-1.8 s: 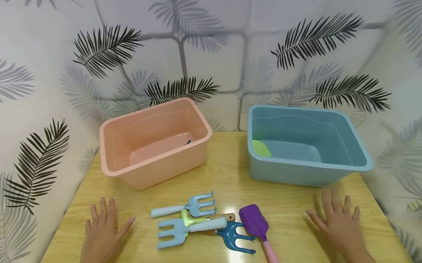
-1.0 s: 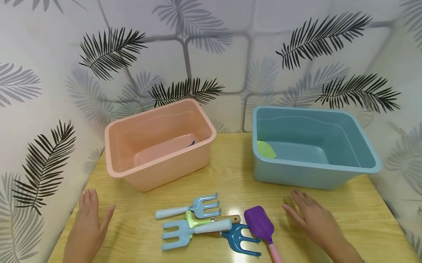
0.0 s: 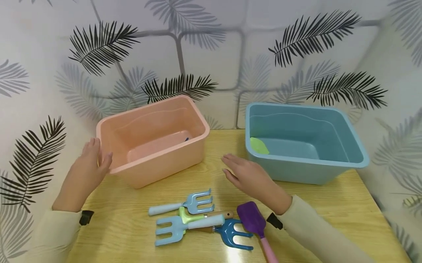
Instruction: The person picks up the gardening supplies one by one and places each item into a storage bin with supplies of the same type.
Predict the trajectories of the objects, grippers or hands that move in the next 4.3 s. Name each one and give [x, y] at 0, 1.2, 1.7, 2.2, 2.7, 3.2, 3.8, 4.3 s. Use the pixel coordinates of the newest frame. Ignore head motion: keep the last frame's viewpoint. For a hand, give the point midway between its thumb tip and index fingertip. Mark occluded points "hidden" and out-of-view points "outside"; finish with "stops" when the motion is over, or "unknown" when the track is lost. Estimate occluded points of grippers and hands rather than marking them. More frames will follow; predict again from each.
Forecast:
pink plastic storage bin: [154, 140] [154, 139] [156, 139] [159, 141] [163, 143] [167, 147] [170, 151] [171, 152]
left hand: [114, 144] [119, 124] [118, 125] [123, 125] [130, 123] [134, 125] [139, 128] [140, 129]
right hand: [223, 162] [202, 136] [202, 137] [205, 144] [208, 154] [211, 161] [214, 168] [215, 171]

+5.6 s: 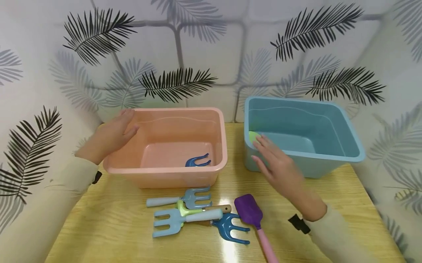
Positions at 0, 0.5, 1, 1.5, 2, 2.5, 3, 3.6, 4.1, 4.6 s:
left hand: [145, 119] [200, 139] [259, 161] [272, 157] [269, 157] [267, 162] [265, 166] [261, 170] [257, 169] [256, 169]
right hand: [251, 149] [301, 130] [332, 123] [331, 123] [331, 125] [328, 125] [323, 126] [318, 126] [314, 125] [313, 125]

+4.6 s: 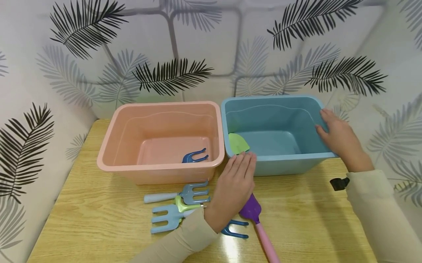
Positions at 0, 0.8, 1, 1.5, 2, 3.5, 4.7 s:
purple shovel with pink handle: [254, 216] [254, 216] [254, 216] [254, 216] [254, 216] [256, 203] [263, 195]
left hand: [251, 163] [252, 156] [245, 150] [176, 128] [127, 119] [128, 124] [127, 124]
right hand: [311, 118] [316, 116] [322, 120] [312, 143] [273, 190] [258, 204] [268, 197]

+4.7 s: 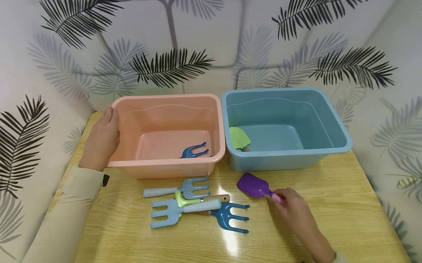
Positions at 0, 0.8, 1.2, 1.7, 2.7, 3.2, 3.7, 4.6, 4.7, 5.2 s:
purple shovel with pink handle: [264, 191] [271, 188] [278, 186] [288, 174] [294, 130] [281, 112] [267, 103] [257, 115] [257, 117] [255, 127]
right hand: [269, 193] [275, 191] [285, 189] [295, 178] [300, 138] [288, 118] [275, 109] [263, 117] [262, 118] [258, 127]

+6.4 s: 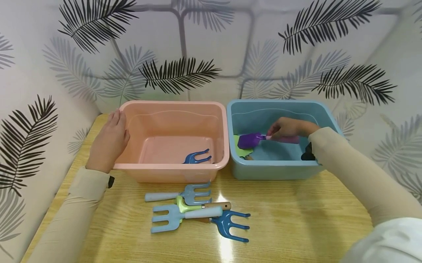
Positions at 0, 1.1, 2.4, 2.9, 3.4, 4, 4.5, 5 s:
purple shovel with pink handle: [261, 138] [263, 147] stops
light blue hand rake: [183, 216] [183, 216] [183, 216] [183, 216] [183, 216] [183, 216] [184, 215] [190, 236]
right hand: [266, 137] [268, 124] [266, 146] [260, 159] [245, 172] [220, 193] [209, 206] [205, 217]

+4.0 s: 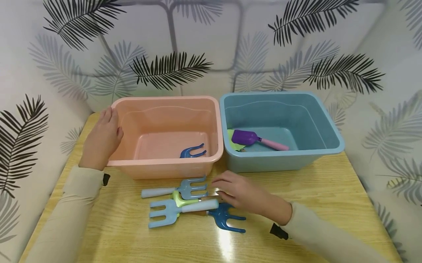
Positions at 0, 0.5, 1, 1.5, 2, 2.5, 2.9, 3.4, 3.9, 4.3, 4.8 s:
light blue hand rake: [180, 210] [180, 209] [187, 229] [188, 234] [188, 232] [188, 227] [190, 220] [200, 207] [213, 199] [222, 175] [224, 131]
right hand: [215, 187] [205, 200] [201, 210] [199, 229] [198, 231] [197, 224] [199, 216] [209, 203] [223, 196] [232, 176] [226, 143]

